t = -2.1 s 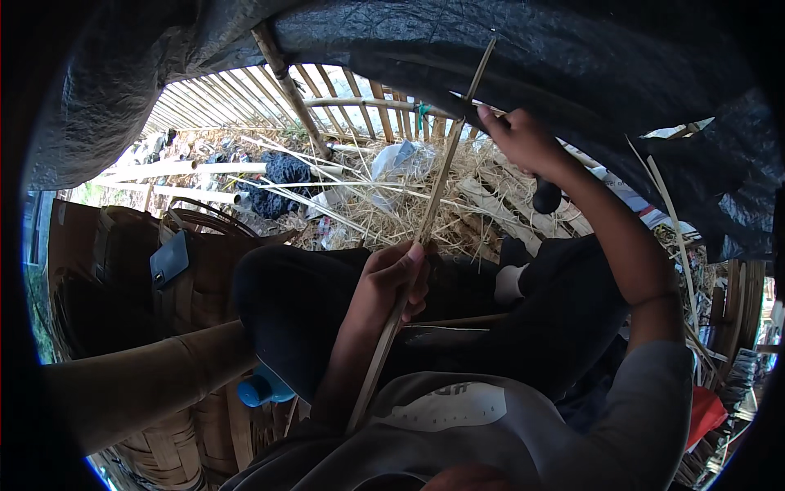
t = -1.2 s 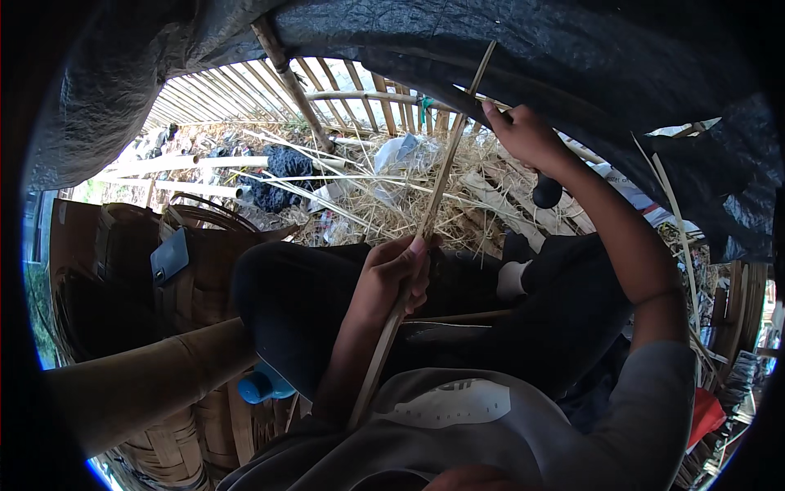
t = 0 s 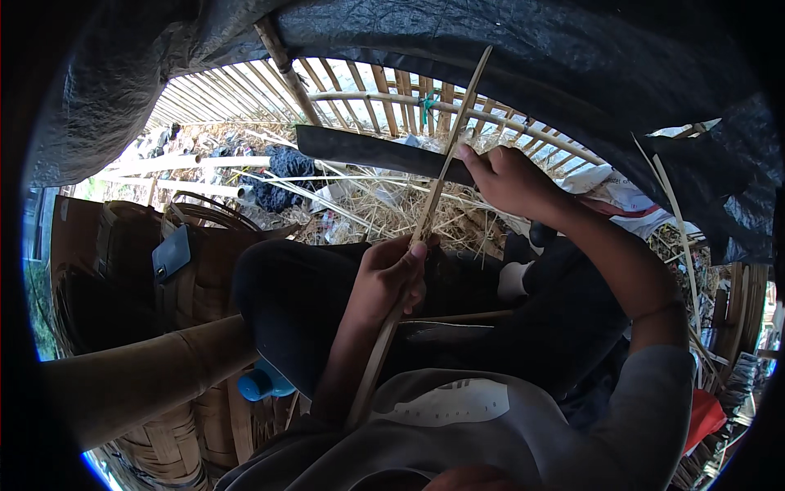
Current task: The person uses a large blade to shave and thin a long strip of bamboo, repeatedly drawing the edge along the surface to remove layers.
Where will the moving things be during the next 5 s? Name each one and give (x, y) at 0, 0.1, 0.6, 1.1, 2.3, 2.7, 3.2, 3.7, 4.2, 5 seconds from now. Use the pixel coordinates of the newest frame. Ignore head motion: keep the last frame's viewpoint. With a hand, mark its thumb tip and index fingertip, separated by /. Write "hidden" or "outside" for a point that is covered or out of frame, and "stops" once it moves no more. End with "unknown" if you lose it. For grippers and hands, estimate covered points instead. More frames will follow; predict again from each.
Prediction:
large dark machete: (411, 158) (413, 147) (412, 157) (413, 163) (398, 174) (398, 163) (395, 161) (396, 191) (392, 186) (393, 184)
left hand: (420, 233)/(436, 239) (420, 230)/(437, 237) (425, 238)/(439, 237) (431, 234)/(440, 235) (434, 239)/(441, 239) (432, 241)/(439, 239) (428, 238)/(439, 239) (429, 239)/(441, 238) (434, 240)/(438, 242) (441, 244)/(443, 250)
right hand: (462, 146)/(495, 187) (465, 134)/(497, 176) (461, 163)/(494, 197) (446, 164)/(490, 198) (436, 173)/(475, 196) (440, 162)/(467, 207) (447, 158)/(482, 204) (438, 193)/(474, 217) (438, 190)/(476, 229) (440, 187)/(472, 241)

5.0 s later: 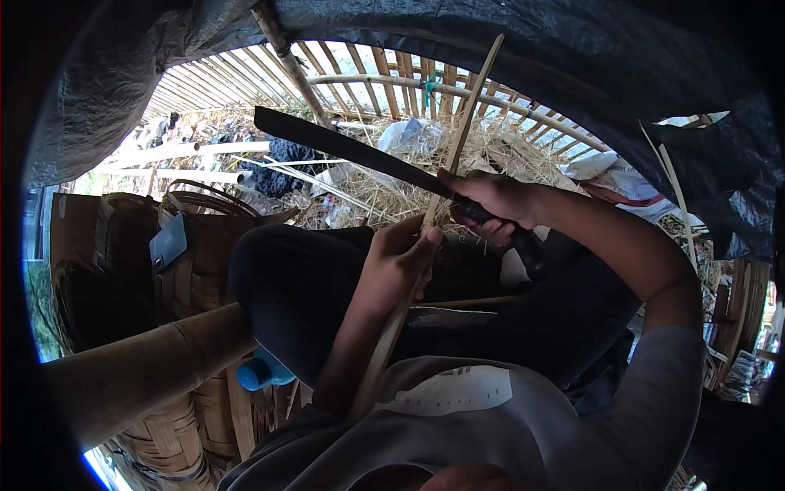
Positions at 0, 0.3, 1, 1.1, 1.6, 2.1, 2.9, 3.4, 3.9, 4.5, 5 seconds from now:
long bamboo strip: (435, 214) (436, 220) (422, 192) (422, 199) (424, 206) (433, 213) (419, 205) (410, 203) (425, 205) stops
large dark machete: (392, 166) (392, 179) (424, 120) (451, 80) (440, 111) (419, 152) (404, 148) (401, 135) (429, 96) (416, 142) (438, 108)
left hand: (442, 229)/(444, 235) (445, 233)/(449, 234) (412, 213)/(435, 210) (413, 215)/(436, 212) (421, 222)/(438, 219) (432, 218)/(442, 228) (418, 201)/(433, 217) (411, 205)/(427, 219) (421, 216)/(436, 231) stops
right hand: (442, 170)/(474, 226) (446, 178)/(480, 231) (473, 125)/(494, 185) (499, 94)/(504, 157) (490, 150)/(498, 128) (504, 179)/(511, 170) (485, 144)/(491, 141) (490, 136)/(494, 134) (500, 135)/(506, 132) (500, 149)/(508, 147) (514, 135)/(521, 131)

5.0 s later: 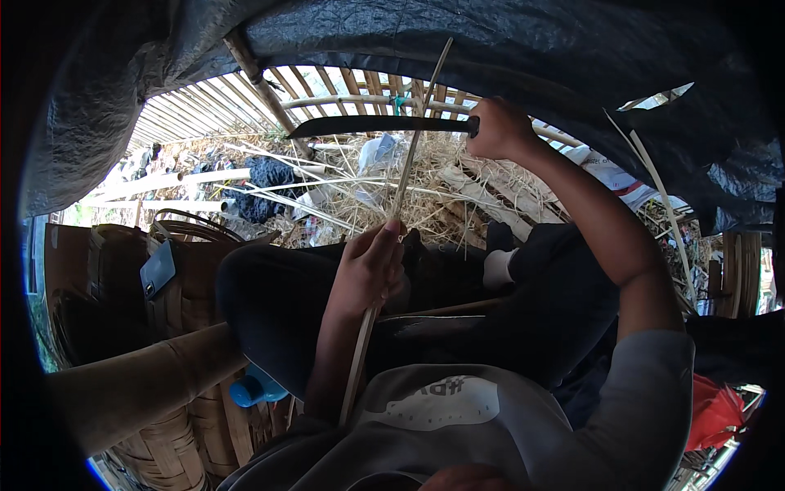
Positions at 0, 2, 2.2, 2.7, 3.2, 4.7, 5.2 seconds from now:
long bamboo strip: (395, 216) (401, 214) (381, 213) (373, 190) (375, 188) (389, 193) (389, 198)
large dark machete: (399, 123) (410, 91) (367, 133) (360, 133) (372, 143) (372, 105) (378, 88)
left hand: (387, 222)/(404, 239) (381, 182)/(418, 207) (378, 168)/(407, 194) (372, 142)/(399, 178) (372, 153)/(393, 167) (379, 182)/(396, 203) (378, 183)/(397, 208)
right hand: (474, 140)/(481, 136) (467, 133)/(474, 124) (461, 153)/(469, 141) (464, 158)/(460, 141) (474, 155)/(465, 132) (449, 123)/(453, 113) (459, 106)/(465, 99)

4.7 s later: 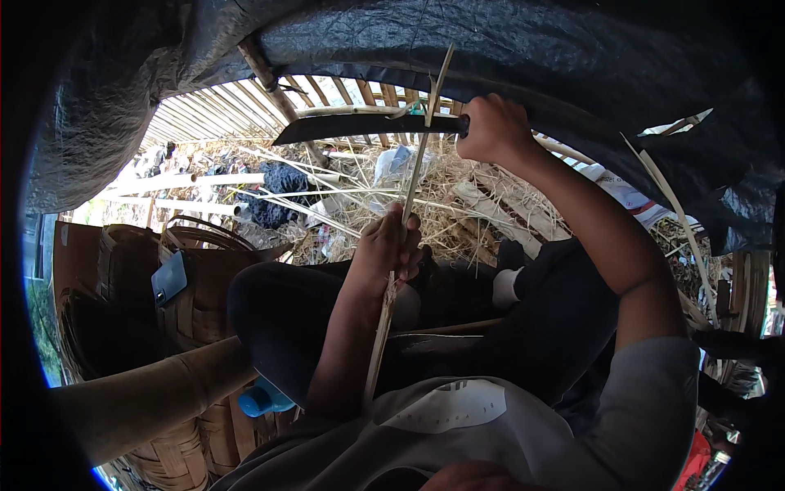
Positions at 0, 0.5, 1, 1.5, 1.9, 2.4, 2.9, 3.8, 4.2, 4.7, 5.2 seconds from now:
long bamboo strip: (405, 218) (404, 224) (410, 229) (401, 231) (404, 226) (410, 232) (389, 224) (413, 227) (413, 226) (421, 230) (411, 243)
large dark machete: (390, 124) (397, 106) (423, 93) (420, 107) (438, 79) (436, 84) (448, 91) (427, 110) (423, 116) (440, 60) (436, 84)
left hand: (395, 206)/(411, 229) (393, 207)/(412, 234) (402, 210)/(419, 240) (393, 214)/(409, 241) (394, 214)/(410, 242) (400, 216)/(414, 247) (379, 214)/(397, 244) (401, 216)/(417, 251) (400, 218)/(416, 256) (406, 220)/(423, 259) (399, 230)/(412, 269)
right hand: (467, 147)/(472, 136) (479, 129)/(485, 121) (493, 127)/(497, 121) (493, 134)/(494, 121) (501, 119)/(506, 109) (500, 127)/(506, 113) (513, 134)/(519, 118) (485, 171)/(488, 159) (461, 144)/(482, 147) (465, 81)/(497, 100) (461, 96)/(481, 123)

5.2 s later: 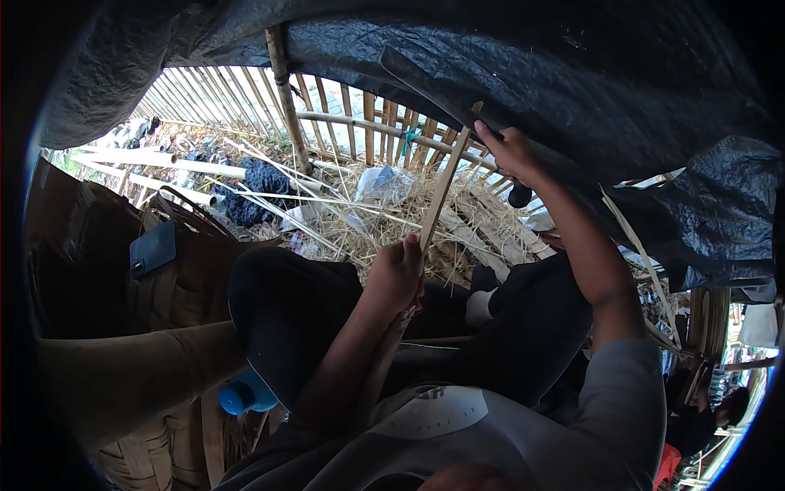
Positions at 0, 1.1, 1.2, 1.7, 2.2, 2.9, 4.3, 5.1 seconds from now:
large dark machete: (456, 110) (399, 179) (413, 155) (408, 192) (418, 195) (407, 202) (473, 137) (454, 122)
left hand: (416, 231)/(421, 271) (410, 224)/(423, 255) (412, 221)/(424, 255) (411, 221)/(423, 256) (418, 225)/(429, 253) (416, 225)/(426, 252) (424, 225)/(432, 257) (421, 234)/(425, 270)
right hand: (477, 125)/(487, 152) (443, 178)/(459, 197) (451, 166)/(467, 189) (445, 181)/(474, 231) (448, 204)/(467, 231) (441, 220)/(459, 230) (491, 153)/(506, 183) (478, 144)/(487, 169)

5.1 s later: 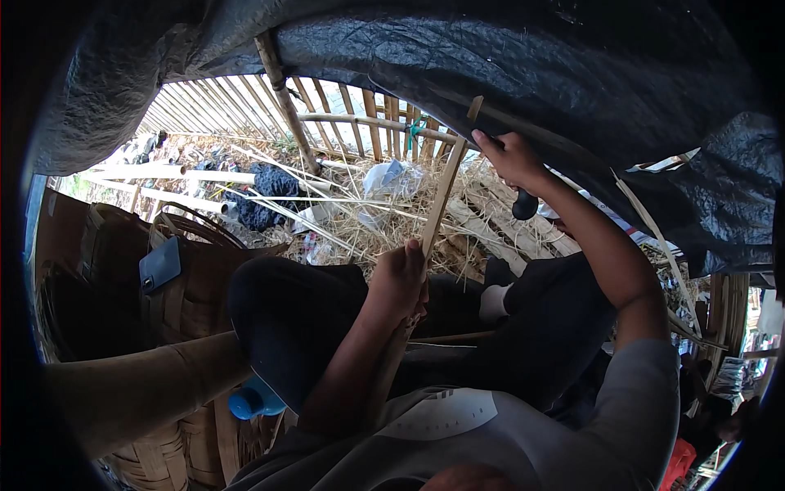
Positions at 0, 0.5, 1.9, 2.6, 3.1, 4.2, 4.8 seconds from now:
long bamboo strip: (427, 248) (433, 251) (426, 240) (450, 215) (463, 219) (445, 234) (429, 212)
large dark machete: (448, 114) (458, 125) (414, 167) (452, 124) (477, 113) (452, 128) (425, 133)
left hand: (417, 236)/(425, 272) (423, 243)/(433, 278) (414, 232)/(429, 262) (415, 241)/(439, 280) (441, 250)/(446, 287) (433, 248)/(440, 285) (408, 230)/(426, 267)
right hand: (475, 135)/(487, 161) (485, 145)/(500, 172) (451, 197)/(469, 218) (488, 141)/(501, 187) (511, 129)/(520, 155) (487, 146)/(506, 190) (477, 166)/(500, 217)

